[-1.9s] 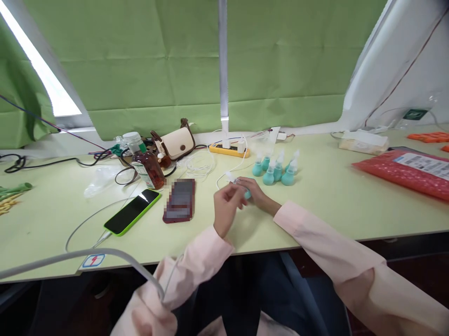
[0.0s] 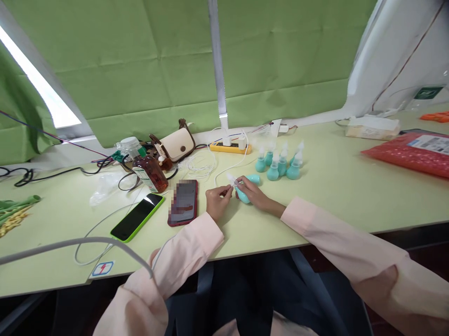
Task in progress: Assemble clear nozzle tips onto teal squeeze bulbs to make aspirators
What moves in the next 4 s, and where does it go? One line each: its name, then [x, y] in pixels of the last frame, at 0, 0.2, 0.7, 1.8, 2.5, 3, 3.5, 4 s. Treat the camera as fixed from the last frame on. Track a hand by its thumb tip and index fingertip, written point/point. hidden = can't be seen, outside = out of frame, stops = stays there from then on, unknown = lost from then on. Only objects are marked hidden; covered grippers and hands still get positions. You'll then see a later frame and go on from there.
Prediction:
clear nozzle with collar: [233, 181] [233, 181] [233, 183] [228, 192] [233, 184] stops
left hand: [234, 189]/[234, 189] [232, 186]/[233, 186] [232, 188]/[232, 189] [228, 181]/[233, 190] [228, 191]/[228, 185] [230, 183]/[234, 192] [234, 184]/[233, 192] [234, 184]/[234, 190]
right hand: [237, 185]/[235, 187] [238, 184]/[235, 186] [237, 187]/[235, 188] [232, 198]/[235, 200] [235, 190]/[240, 193] [234, 188]/[236, 194] [238, 184]/[236, 194] [239, 182]/[240, 192]

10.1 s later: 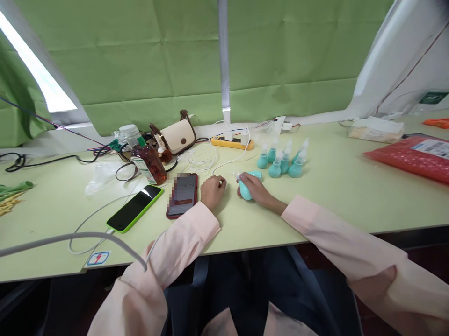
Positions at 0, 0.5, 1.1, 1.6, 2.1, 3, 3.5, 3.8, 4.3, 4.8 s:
teal squeeze bulb: [246, 190] [244, 190] [241, 193] [240, 195] [241, 186] [236, 187] stops
teal squeeze bulb: [256, 175] [256, 175] [256, 175] [256, 175] [256, 175] [256, 175] [251, 175] [253, 170] [249, 186] [251, 185]
clear nozzle with collar: [237, 177] [234, 179] [232, 191] [230, 193] [220, 179] [224, 185] hidden hidden hidden hidden
clear nozzle tip: hidden hidden [236, 174] [236, 174] [236, 174] [236, 174] [236, 172] [241, 159] [232, 174] [237, 172]
clear nozzle collar: hidden hidden [242, 175] [242, 175] [242, 175] [242, 175] [242, 174] [245, 164] [238, 179] [242, 178]
left hand: [225, 182]/[226, 183] [229, 179]/[232, 181] [239, 182]/[235, 195] [237, 185]/[239, 187] [222, 169]/[225, 183] [221, 181]/[221, 175] [223, 177]/[222, 170] [231, 177]/[228, 174] [237, 183]/[236, 186] [239, 180]/[240, 183]
right hand: [241, 175]/[238, 183] [233, 190]/[240, 193] [232, 199]/[233, 199] [231, 202]/[231, 202] [236, 188]/[236, 189] [248, 171]/[246, 165] [251, 178]/[249, 171] [247, 173]/[252, 166] [242, 187]/[238, 178] [243, 185]/[241, 176]

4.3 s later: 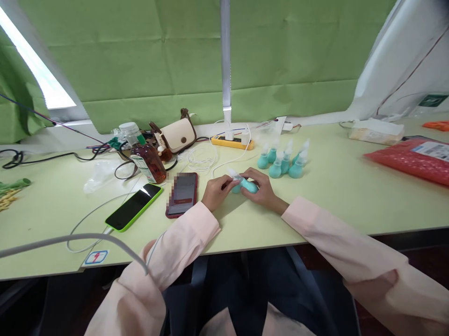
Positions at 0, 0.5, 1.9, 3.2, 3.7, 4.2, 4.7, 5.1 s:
clear nozzle tip: [233, 174] [237, 172] [235, 171] [236, 174] [235, 169] [233, 170] [239, 164] [239, 164]
left hand: [238, 182]/[236, 186] [239, 180]/[241, 183] [234, 179]/[236, 182] [237, 183]/[235, 185] [236, 180]/[230, 186] [235, 180]/[230, 185] [231, 176]/[230, 179] [223, 182]/[223, 182]
right hand: [242, 187]/[239, 178] [244, 185]/[242, 176] [242, 185]/[242, 178] [243, 185]/[243, 178] [240, 183]/[241, 178] [240, 179]/[237, 182] [245, 174]/[244, 176] [245, 175]/[244, 175]

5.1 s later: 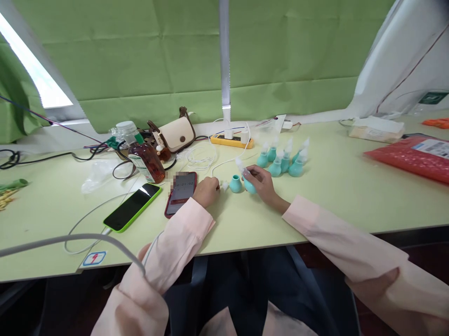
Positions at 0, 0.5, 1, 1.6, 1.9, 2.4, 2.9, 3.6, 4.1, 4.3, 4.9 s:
teal squeeze bulb: [249, 186] [247, 187] [247, 189] [251, 185] [249, 188] [248, 193] [244, 192] [253, 182] [247, 177] [248, 178] [251, 180]
clear nozzle tip: [239, 163] [228, 176] [226, 183] [229, 196] [232, 197] hidden hidden [232, 198] stops
clear nozzle collar: [243, 172] [235, 182] [233, 185] [240, 179] [236, 184] [234, 188] [232, 190] [221, 178] [223, 186] [224, 187] [224, 190]
left hand: [222, 181]/[222, 181] [226, 167]/[229, 182] [233, 174]/[220, 188] [233, 201]/[225, 200] [234, 199]/[222, 197] [242, 183]/[231, 197] [239, 179]/[226, 191] [224, 169]/[216, 183] [230, 186]/[221, 188] [229, 188]/[220, 187] [226, 195]/[227, 186]
right hand: [244, 174]/[243, 175] [235, 191]/[237, 183] [234, 194]/[235, 186] [240, 185]/[241, 180] [236, 191]/[238, 182] [235, 199]/[239, 189] [233, 197]/[233, 191] [244, 182]/[243, 180] [245, 172]/[244, 171] [246, 171]/[244, 170] [247, 184]/[246, 176]

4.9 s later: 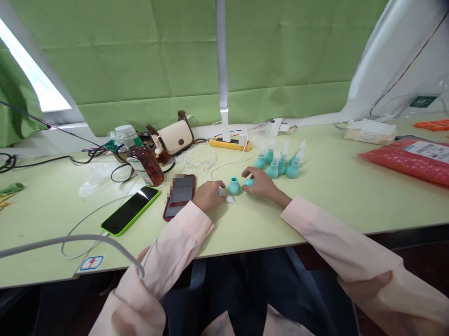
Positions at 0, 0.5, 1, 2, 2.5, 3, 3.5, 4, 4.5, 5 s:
teal squeeze bulb: [234, 187] [234, 187] [234, 185] [229, 172] [223, 167] stops
teal squeeze bulb: [249, 182] [249, 179] [243, 173] [233, 167] stops
teal squeeze bulb: [260, 161] [260, 161] [260, 161] [255, 160] [253, 160] [233, 176] [229, 179] [224, 177] [211, 169] [209, 169]
clear nozzle with collar: [262, 148] [262, 148] [262, 148] hidden hidden [243, 167] [240, 176] [237, 177] [235, 188] [229, 187]
left hand: [224, 197]/[225, 189] [223, 197]/[224, 189] [237, 184]/[235, 176] [232, 173]/[234, 165] [237, 176]/[239, 172] [234, 179]/[241, 177] [240, 178]/[236, 183] [230, 174]/[232, 177] [217, 162]/[218, 161] [207, 157]/[205, 153]
right hand: [245, 187]/[244, 178] [245, 183]/[243, 177] [239, 179]/[242, 168] [245, 158]/[248, 142] [257, 155]/[248, 150] [240, 165]/[241, 159] [235, 168]/[247, 179] [235, 169]/[244, 180] [230, 181]/[239, 185] [225, 190]/[227, 188]

